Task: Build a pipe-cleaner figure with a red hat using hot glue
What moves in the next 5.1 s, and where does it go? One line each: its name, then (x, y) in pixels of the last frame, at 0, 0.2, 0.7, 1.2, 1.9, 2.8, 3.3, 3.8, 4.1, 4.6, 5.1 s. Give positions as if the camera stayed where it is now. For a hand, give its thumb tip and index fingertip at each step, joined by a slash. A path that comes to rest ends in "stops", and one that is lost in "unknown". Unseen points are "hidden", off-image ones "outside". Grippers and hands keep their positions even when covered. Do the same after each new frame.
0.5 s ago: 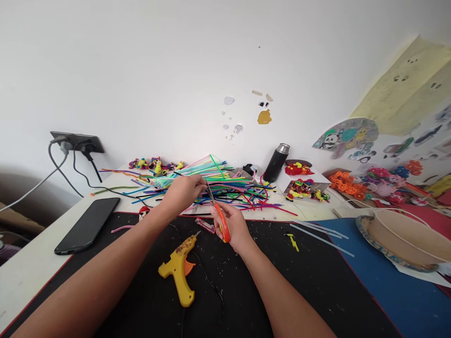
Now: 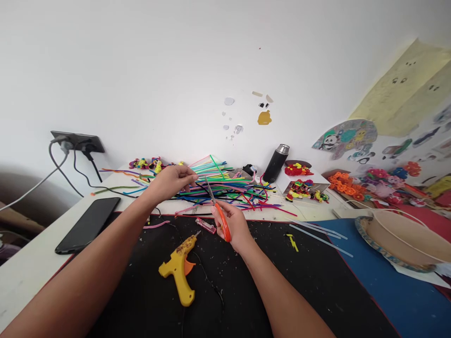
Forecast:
orange and yellow scissors: (218, 209) (217, 209) (216, 212) (214, 216) (214, 216) (228, 207) (229, 207) (225, 210) (227, 209) (235, 206) (236, 205)
long black pipe cleaner: (199, 179) (201, 182) (203, 185) (203, 190) (201, 187) (198, 183) stops
left hand: (199, 178)/(195, 183) (205, 184)/(201, 188) (205, 187)/(200, 193) (200, 194)/(200, 198) (202, 195)/(200, 199) (219, 198)/(214, 202) (217, 204)/(217, 208) (214, 204)/(214, 209) (215, 205)/(214, 209) (210, 198)/(211, 202) (212, 202)/(212, 205)
right hand: (210, 206)/(209, 203) (209, 207)/(208, 202) (208, 208)/(206, 206) (204, 211)/(205, 216) (205, 212)/(208, 221) (221, 201)/(223, 204) (222, 204)/(223, 207) (219, 207)/(221, 211) (219, 206)/(221, 208) (228, 202)/(228, 203) (230, 201)/(230, 201)

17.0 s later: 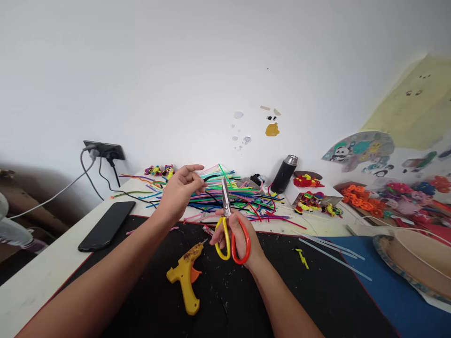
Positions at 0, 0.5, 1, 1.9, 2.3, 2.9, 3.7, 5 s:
orange and yellow scissors: (228, 220) (226, 220) (227, 221) (228, 221) (228, 221) (227, 221) (228, 221) (239, 213)
short black pipe cleaner piece: (209, 177) (213, 184) (219, 194) (220, 196) (219, 195) (220, 196) (221, 198) hidden
left hand: (207, 181)/(203, 169) (212, 187)/(211, 173) (220, 197)/(218, 180) (222, 195)/(218, 177) (220, 195)/(217, 176) (221, 197)/(219, 178) (221, 201)/(220, 179) (222, 213)/(225, 201)
right hand: (233, 212)/(217, 214) (224, 216)/(216, 219) (222, 216)/(216, 222) (223, 216)/(217, 221) (224, 216)/(216, 219) (223, 216)/(216, 221) (220, 217)/(221, 228) (233, 205)/(232, 213)

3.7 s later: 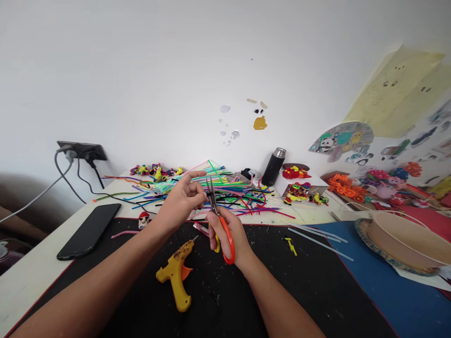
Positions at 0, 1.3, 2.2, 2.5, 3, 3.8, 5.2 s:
orange and yellow scissors: (216, 217) (228, 207) (225, 212) (224, 214) (229, 211) (240, 206) (260, 199)
short black pipe cleaner piece: (208, 194) hidden (216, 204) (216, 208) (217, 205) (221, 209) hidden
left hand: (208, 197)/(207, 175) (210, 209)/(214, 197) (217, 210)/(219, 200) (218, 211)/(219, 199) (218, 214)/(220, 202) (222, 215)/(222, 209) (234, 240)/(236, 245)
right hand: (207, 213)/(210, 224) (222, 200)/(221, 208) (215, 210)/(218, 215) (215, 212)/(218, 217) (220, 208)/(222, 213) (232, 201)/(233, 207) (254, 193)/(256, 200)

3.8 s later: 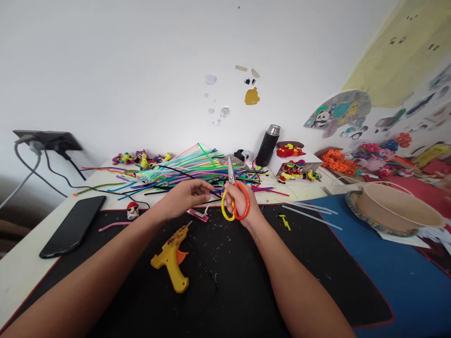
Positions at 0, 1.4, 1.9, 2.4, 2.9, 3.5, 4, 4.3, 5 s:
orange and yellow scissors: (233, 188) (254, 180) (247, 182) (245, 183) (245, 182) (241, 184) (238, 186) (231, 189) (220, 198)
short black pipe cleaner piece: hidden hidden hidden hidden (219, 225) (212, 209) (206, 195) (205, 189) (206, 196)
left hand: (215, 198)/(214, 192) (228, 222)/(231, 226) (229, 222)/(231, 228) (226, 218)/(232, 223) (215, 208)/(216, 209) (216, 225)/(217, 228) (211, 198)/(206, 197) (206, 190)/(204, 190) (210, 198)/(210, 194)
right hand: (224, 183)/(226, 189) (248, 173)/(250, 181) (239, 175)/(243, 184) (236, 176)/(242, 189) (237, 175)/(242, 188) (233, 177)/(239, 187) (229, 180)/(232, 190) (222, 185)/(223, 190) (209, 196)/(214, 202)

